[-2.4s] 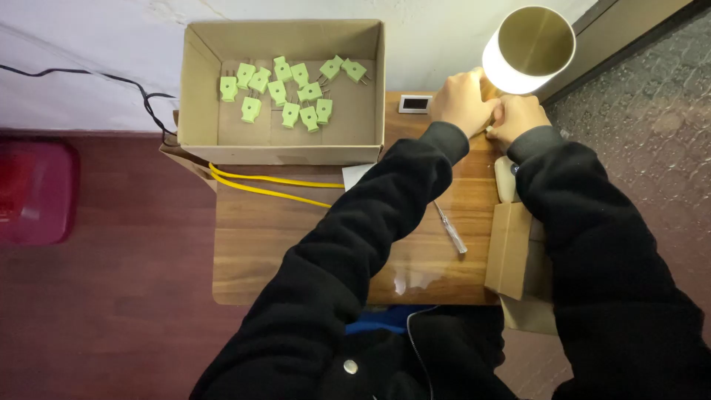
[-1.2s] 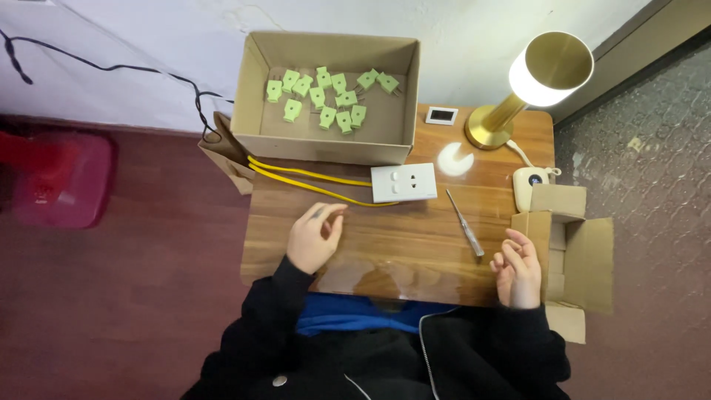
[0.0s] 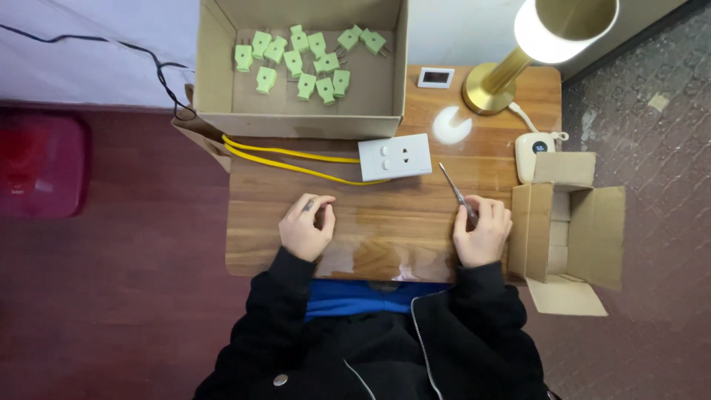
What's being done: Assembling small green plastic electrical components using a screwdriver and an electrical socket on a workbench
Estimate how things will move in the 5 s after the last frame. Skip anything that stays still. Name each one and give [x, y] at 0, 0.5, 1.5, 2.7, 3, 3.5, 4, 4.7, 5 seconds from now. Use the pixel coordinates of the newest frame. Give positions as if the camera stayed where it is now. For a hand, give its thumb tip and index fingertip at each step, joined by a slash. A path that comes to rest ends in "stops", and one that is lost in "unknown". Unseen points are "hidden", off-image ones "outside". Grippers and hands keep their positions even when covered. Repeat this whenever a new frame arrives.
clear-handled screwdriver: [459, 196] [457, 193] [463, 196] [460, 194] [459, 191] [458, 191] [458, 192] [484, 210] [444, 220]
green plug body: [317, 44] [317, 44] hidden [355, 54] [380, 188] [397, 227] stops
left hand: [329, 206]/[334, 202] [328, 208]/[334, 202] [310, 53]/[315, 55] [360, 74]/[352, 41] [385, 198]/[389, 173] [400, 234]/[385, 237] [404, 233]/[399, 212] stops
right hand: [461, 209]/[468, 201] [459, 203]/[463, 194] [469, 209]/[469, 202] [466, 206]/[464, 199] [464, 202]/[464, 194] [464, 201]/[465, 194] [463, 209]/[470, 205] [479, 209]/[493, 214] [436, 217]/[447, 214]

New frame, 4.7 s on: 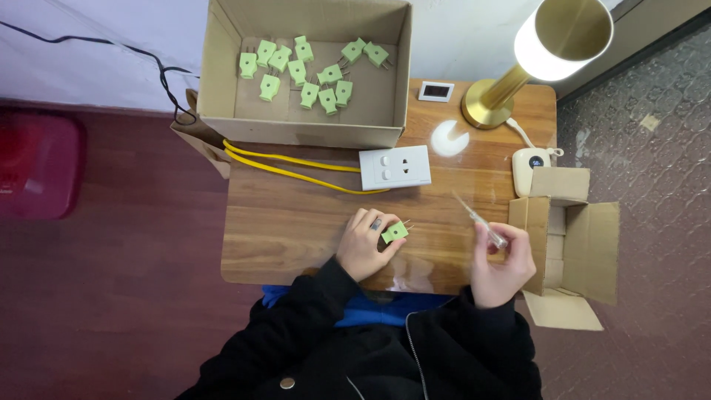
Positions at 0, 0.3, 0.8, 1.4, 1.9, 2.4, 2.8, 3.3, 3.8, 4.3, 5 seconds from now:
clear-handled screwdriver: [481, 222] [443, 231] [425, 225] [422, 224] [421, 223] [419, 225] [409, 229] [410, 232] [412, 229] stops
right hand: [476, 222]/[490, 227] [434, 228]/[446, 225] [415, 222]/[429, 220] [408, 220]/[430, 226] [407, 217]/[427, 226] [404, 218]/[428, 231] [397, 228]/[412, 231] [411, 235]/[406, 216] [419, 228]/[401, 221] [410, 234]/[410, 231] [417, 229]/[403, 218]

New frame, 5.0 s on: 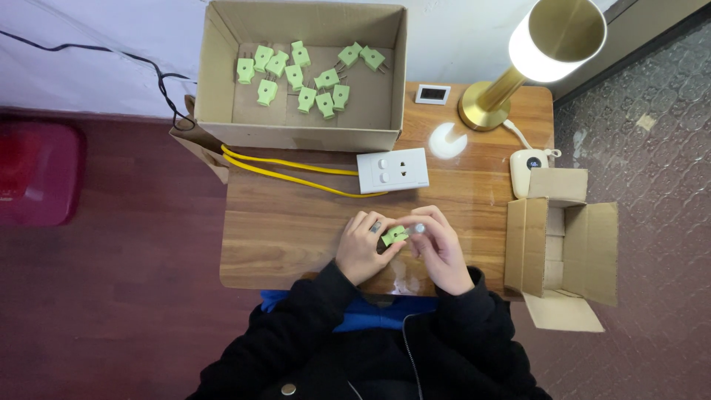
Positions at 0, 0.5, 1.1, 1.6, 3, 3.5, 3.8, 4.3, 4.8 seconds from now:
right hand: [414, 232]/[400, 221] [401, 237]/[412, 232] [401, 239]/[413, 232] [397, 244]/[413, 232] [399, 247]/[418, 237] [408, 240]/[415, 226] [402, 238]/[408, 233] [401, 241]/[417, 232] [403, 240]/[410, 217]

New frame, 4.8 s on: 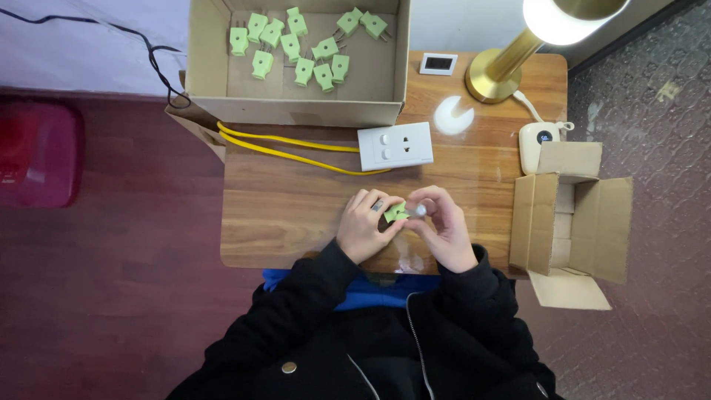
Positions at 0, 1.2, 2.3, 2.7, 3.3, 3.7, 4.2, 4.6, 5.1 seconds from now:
clear-handled screwdriver: [414, 211] [414, 204] [412, 206] [411, 204] [436, 210] [475, 200] [462, 188] stops
right hand: [405, 218]/[412, 194] [419, 204]/[402, 200] [401, 211]/[409, 201] [407, 205]/[403, 192] [434, 211]/[440, 197] [477, 208]/[487, 206] [469, 210]/[475, 201] [428, 216]/[426, 205] [425, 211]/[422, 202]

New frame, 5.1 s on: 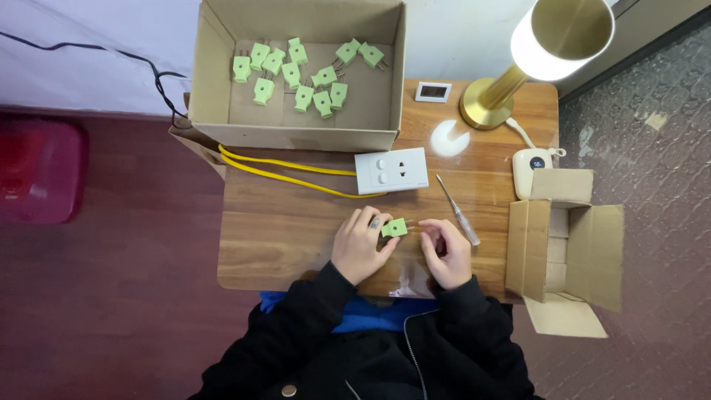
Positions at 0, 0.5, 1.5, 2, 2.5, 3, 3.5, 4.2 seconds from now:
green plug body: [394, 228] [396, 238] stops
green plug cover: hidden hidden hidden [403, 241] [408, 217] [405, 222] [413, 219] [424, 215]
left hand: [394, 243]/[389, 221] [398, 250]/[392, 231] stops
right hand: [423, 234]/[420, 225] [422, 234]/[419, 225] [399, 251]/[399, 232] [405, 251]/[407, 230] [411, 229]/[419, 212] [416, 230]/[411, 216] [420, 227]/[416, 218] [427, 224]/[423, 216]

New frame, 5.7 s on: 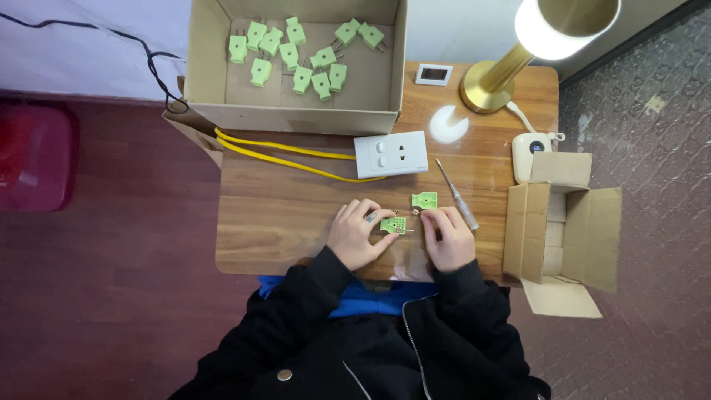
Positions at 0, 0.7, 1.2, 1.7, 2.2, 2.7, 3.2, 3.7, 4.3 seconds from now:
yellow cable: [292, 166] [292, 166] [292, 166] [292, 166] [292, 166] [292, 165] [294, 173] [288, 191] [290, 195]
left hand: [395, 236]/[393, 217] [395, 235]/[391, 217] [395, 236]/[392, 217] [395, 236]/[392, 218] [396, 237]/[393, 215] [354, 195]/[362, 182] [360, 195]/[364, 189] [363, 223]/[369, 218] [368, 221]/[373, 220]
right hand: [425, 215]/[423, 216] [409, 233]/[409, 229] [413, 229]/[412, 225] [419, 220]/[419, 220] [403, 236]/[405, 217] stops

